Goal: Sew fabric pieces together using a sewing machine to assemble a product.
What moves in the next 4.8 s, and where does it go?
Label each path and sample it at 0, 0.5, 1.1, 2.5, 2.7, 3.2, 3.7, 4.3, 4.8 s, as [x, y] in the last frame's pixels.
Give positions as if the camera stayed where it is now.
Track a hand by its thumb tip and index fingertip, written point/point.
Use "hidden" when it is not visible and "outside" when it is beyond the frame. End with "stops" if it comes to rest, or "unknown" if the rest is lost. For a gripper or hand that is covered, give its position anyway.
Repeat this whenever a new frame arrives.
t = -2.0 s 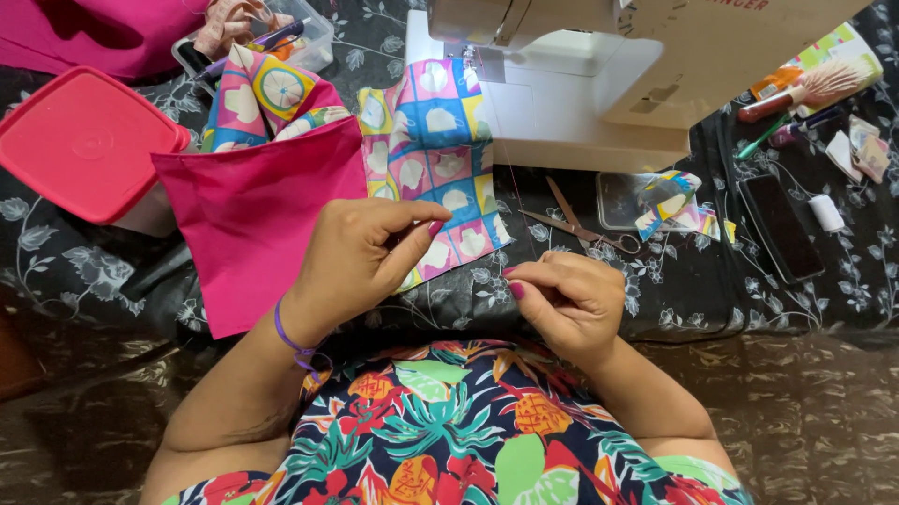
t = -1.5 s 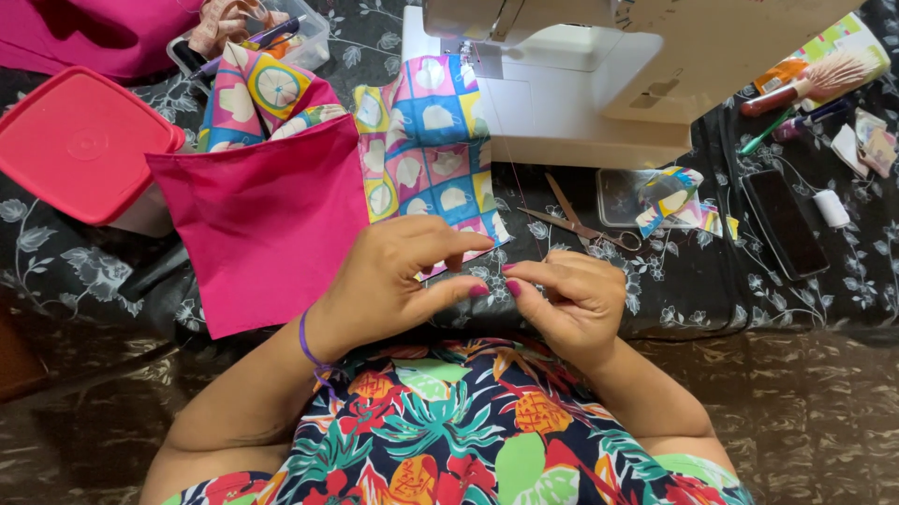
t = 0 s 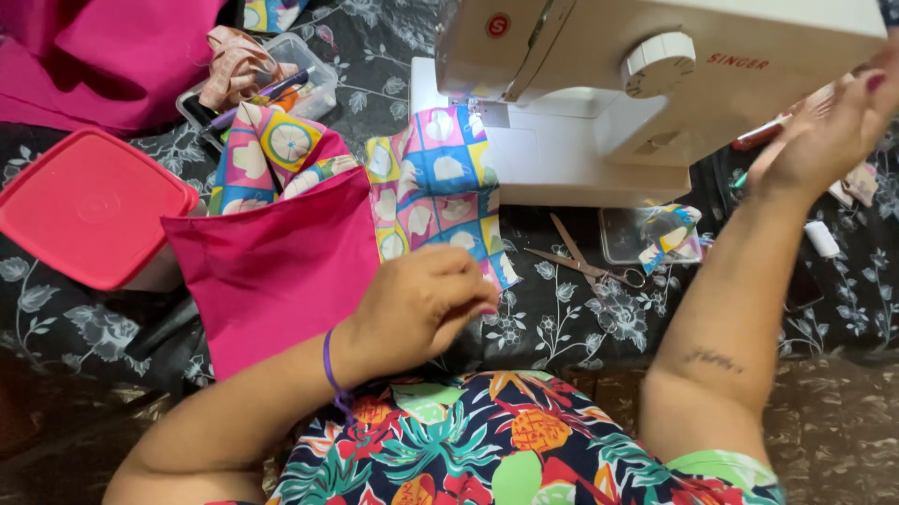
left hand: [491, 304]/[493, 303] [500, 343]/[500, 343] [492, 217]/[495, 214] [467, 100]/[472, 96] [468, 102]/[471, 98] [467, 104]/[469, 102] [465, 87]/[467, 99] [466, 81]/[473, 87] [464, 87]/[472, 95]
right hand: [876, 72]/outside [850, 52]/[849, 29] [503, 223]/[498, 224] [526, 100]/[530, 136] stops

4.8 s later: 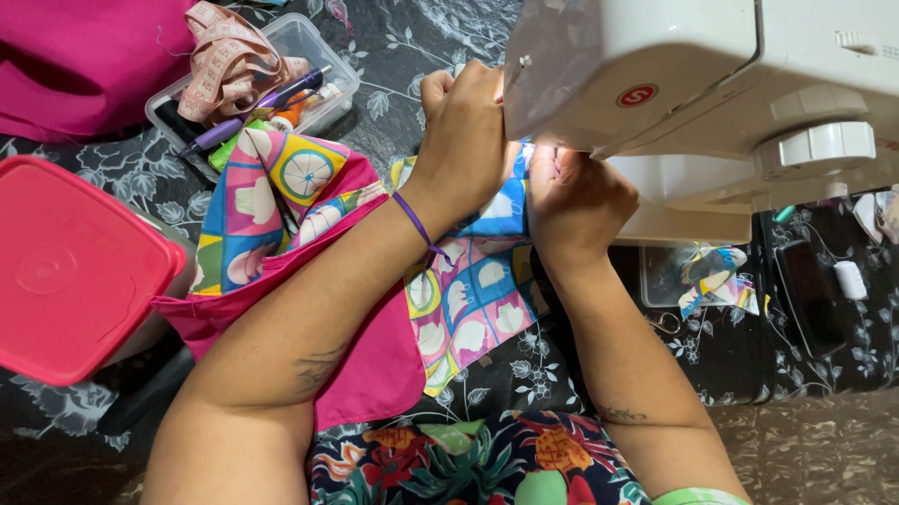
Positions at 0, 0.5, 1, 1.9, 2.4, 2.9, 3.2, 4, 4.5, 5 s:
right hand: [565, 139]/[568, 184] [563, 144]/[567, 179] [568, 151]/[578, 195] [569, 157]/[566, 175] [577, 141]/[578, 189] [578, 151]/[579, 191] [584, 153]/[581, 193] [579, 148]/[574, 188] stops

